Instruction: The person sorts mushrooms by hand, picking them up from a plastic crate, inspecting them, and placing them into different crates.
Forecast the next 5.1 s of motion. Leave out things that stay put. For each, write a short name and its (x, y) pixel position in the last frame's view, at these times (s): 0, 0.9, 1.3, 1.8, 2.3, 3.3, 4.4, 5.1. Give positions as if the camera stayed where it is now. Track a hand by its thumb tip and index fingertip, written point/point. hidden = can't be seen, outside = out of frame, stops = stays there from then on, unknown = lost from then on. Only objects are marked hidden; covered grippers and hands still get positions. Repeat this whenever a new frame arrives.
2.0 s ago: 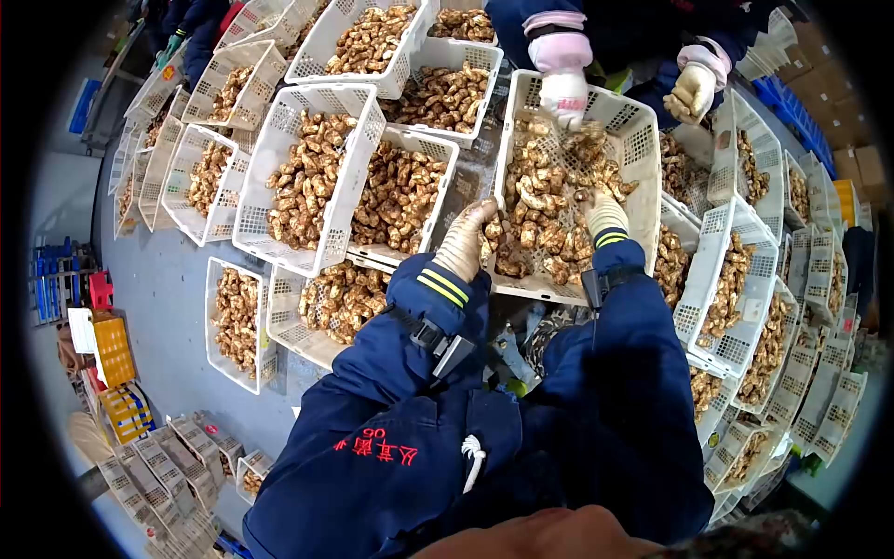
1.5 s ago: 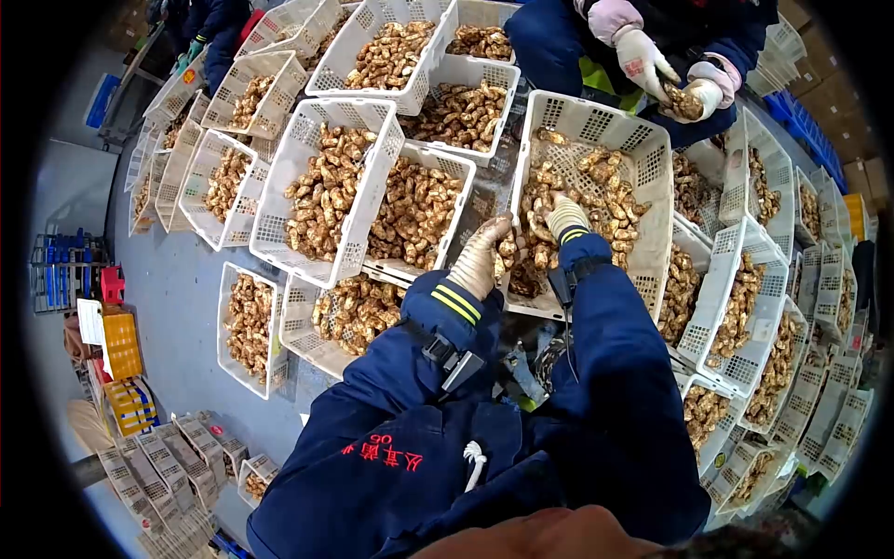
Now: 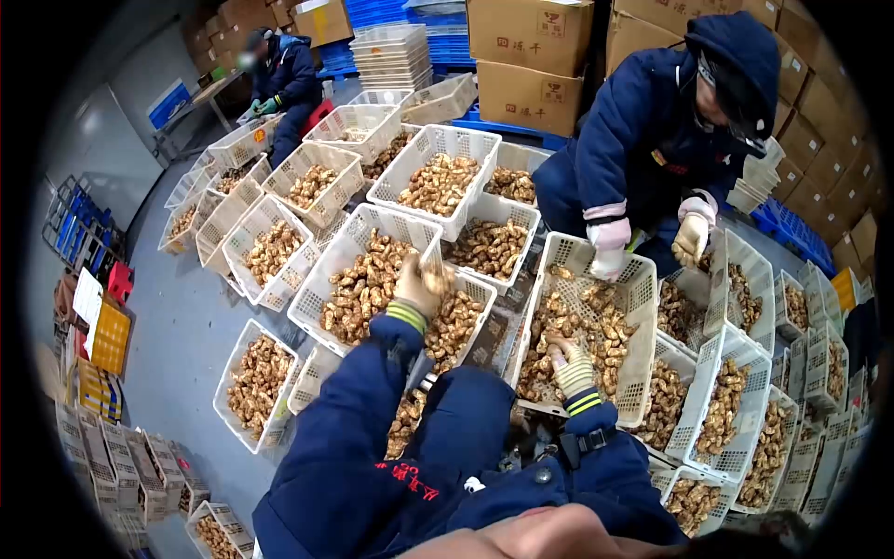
left hand: (412, 251)/(432, 252) (450, 284)/(463, 288) (250, 226)/(269, 222) unknown
right hand: (554, 349)/(552, 340) (590, 338)/(591, 330) (661, 390)/(658, 380) (702, 442)/(701, 428) (662, 474)/(661, 461) (562, 355)/(566, 336) (601, 331)/(578, 327) (600, 329)/(578, 331)

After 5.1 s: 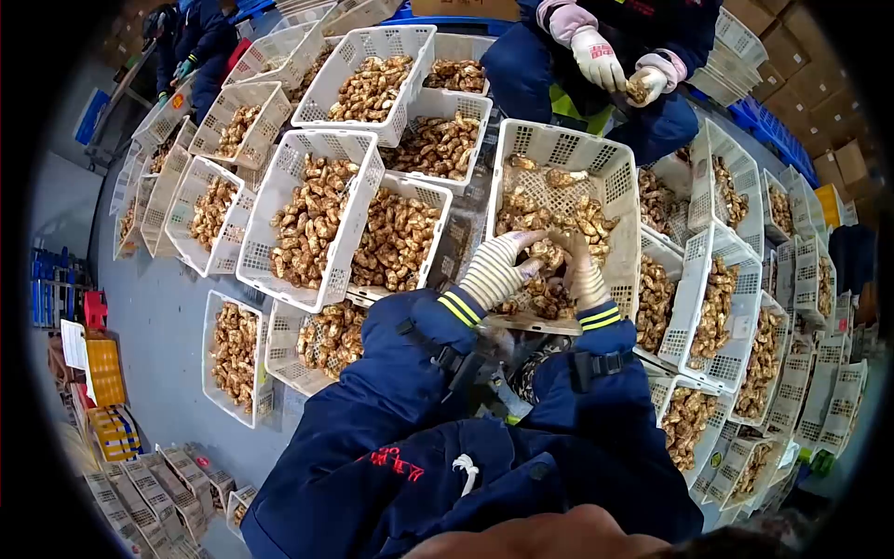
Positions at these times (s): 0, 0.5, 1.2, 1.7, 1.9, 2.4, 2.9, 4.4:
brown and cream mushroom: hidden hidden hidden hidden hidden hidden (541, 236) (554, 262)
left hand: (540, 262)/(540, 235) (543, 259)/(529, 232) (507, 222)/(493, 207) (510, 228)/(500, 212) (520, 237)/(514, 221) (522, 235)/(516, 220) (523, 242)/(513, 221) (555, 268)/(555, 228)
right hand: (579, 235)/(551, 235) (560, 253)/(543, 238) (645, 232)/(637, 232) (561, 276)/(574, 264) (557, 271)/(571, 260) (555, 280)/(573, 261) (545, 245)/(562, 213) (555, 274)/(563, 253)

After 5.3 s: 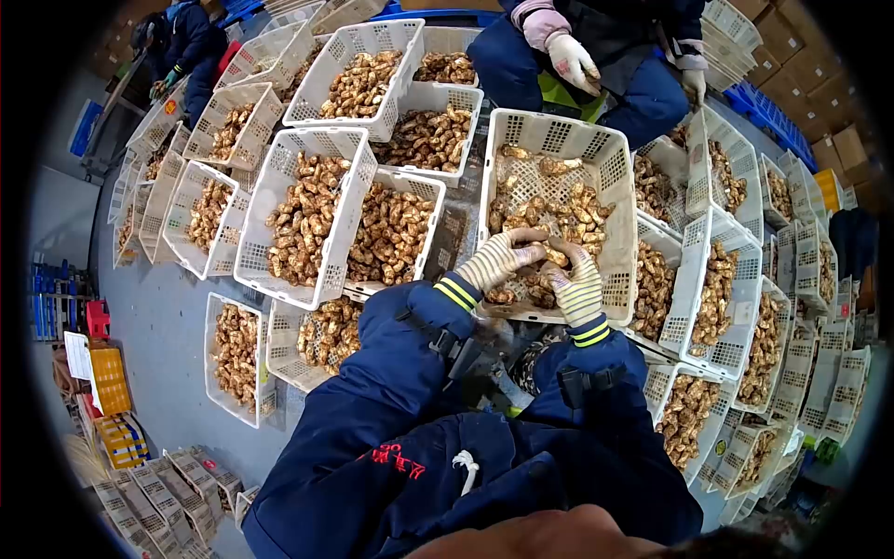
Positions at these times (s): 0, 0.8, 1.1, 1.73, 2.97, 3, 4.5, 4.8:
brown and cream mushroom: (549, 253) (545, 250) (545, 248) (613, 250) (648, 335) (648, 335) (653, 322) hidden
left hand: (543, 253)/(544, 240) (544, 264)/(547, 228) (545, 261)/(546, 225) (518, 229)/(512, 201) (514, 222)/(511, 206) (514, 222)/(511, 206) (517, 222)/(513, 208) (504, 214)/(500, 199)
right hand: (545, 266)/(556, 241) (547, 263)/(554, 245) (545, 262)/(554, 241) (604, 254)/(616, 238) (681, 321)/(655, 318) (681, 321)/(655, 318) (657, 323)/(665, 309) (659, 357)/(658, 349)

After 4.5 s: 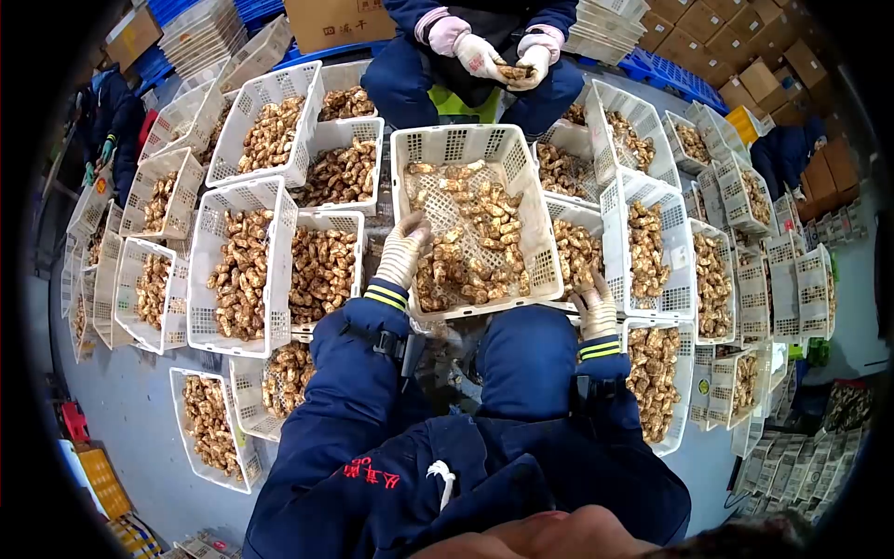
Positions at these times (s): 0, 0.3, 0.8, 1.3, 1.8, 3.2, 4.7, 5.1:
handful of brown mushrooms: hidden hidden hidden (472, 236) (455, 249) (448, 238) (432, 226) (437, 226)
left hand: (427, 226)/(422, 215) (414, 222)/(408, 210) (416, 224)/(411, 211) (440, 234)/(437, 218) (462, 260)/(445, 227) (453, 248)/(446, 222) (439, 231)/(431, 216) (409, 209)/(424, 206)
right hand: (584, 282)/(590, 270) (603, 317)/(599, 311) (503, 266)/(506, 253) (479, 243)/(474, 219) (459, 259)/(457, 232) (474, 217)/(465, 233) (457, 235)/(462, 206) (460, 229)/(467, 210)

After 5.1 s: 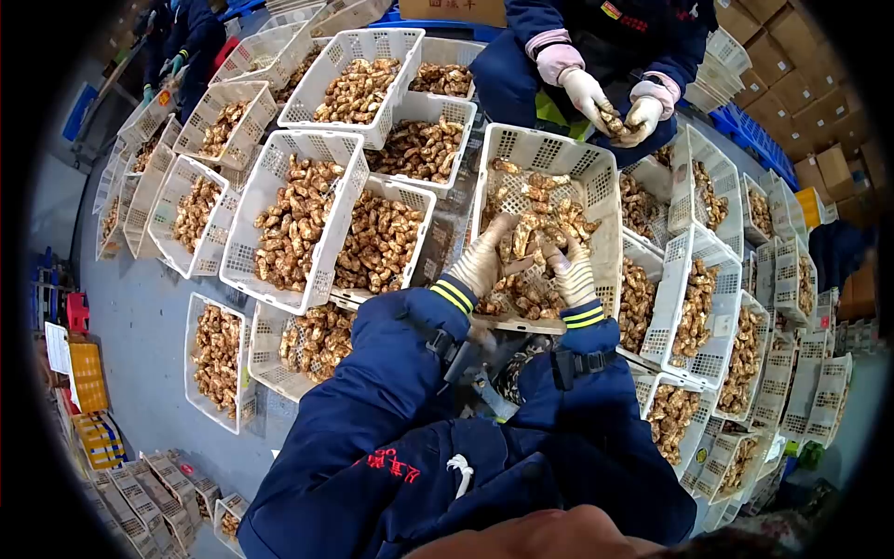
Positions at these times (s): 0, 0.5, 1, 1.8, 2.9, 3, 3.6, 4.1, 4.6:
handful of brown mushrooms: (524, 238) (515, 242) (324, 190) hidden hidden hidden hidden hidden hidden
handful of brown mushrooms: hidden hidden hidden (509, 251) (469, 237) (469, 237) (491, 238) (473, 229) (476, 231)
left hand: (506, 215)/(516, 213) (487, 213)/(518, 224) (297, 197)/(332, 177) (510, 256)/(507, 241) (477, 221)/(475, 214) (477, 221)/(475, 213) (493, 232)/(496, 228) (482, 223)/(485, 216) (487, 228)/(488, 209)
right hand: (546, 248)/(553, 228) (529, 251)/(544, 222) (527, 266)/(538, 256) (514, 248)/(509, 237) (494, 276)/(503, 287) (497, 287)/(500, 275) (520, 248)/(512, 224) (530, 303)/(543, 287) (521, 260)/(518, 251)

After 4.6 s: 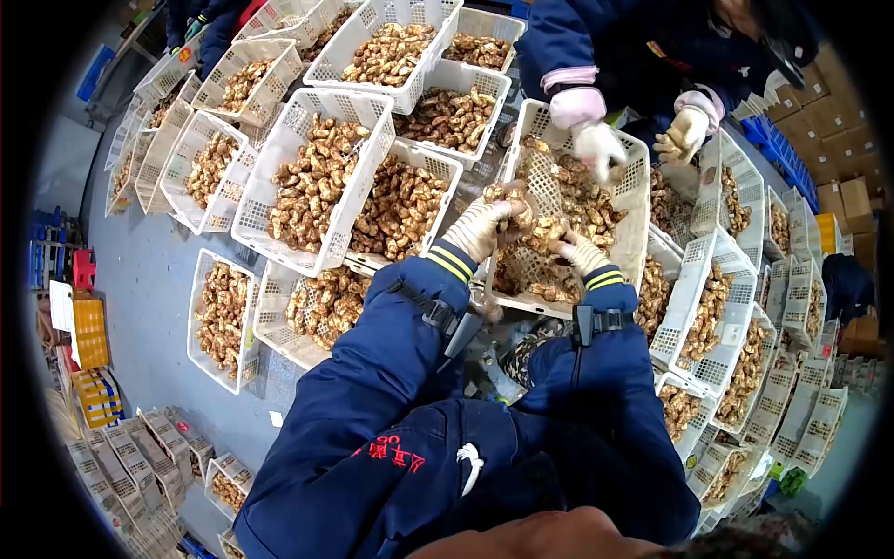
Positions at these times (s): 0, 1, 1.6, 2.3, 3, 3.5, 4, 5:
handful of brown mushrooms: (508, 207) (516, 215) (305, 183) hidden hidden hidden hidden hidden
handful of brown mushrooms: hidden hidden hidden (547, 234) (465, 162) (482, 186) (503, 195) (510, 190)
left hand: (521, 205)/(522, 185) (483, 178)/(523, 185) (293, 190)/(330, 167) (560, 254)/(551, 243) (482, 170)/(479, 157) (503, 190)/(505, 191) (517, 199)/(519, 185) (477, 157)/(511, 162)
right hand: (548, 241)/(545, 231) (532, 242)/(549, 206) (571, 284)/(582, 274) (567, 240)/(555, 233) (529, 246)/(535, 227) (530, 250)/(538, 234) (544, 194)/(538, 182) (560, 187)/(569, 177)

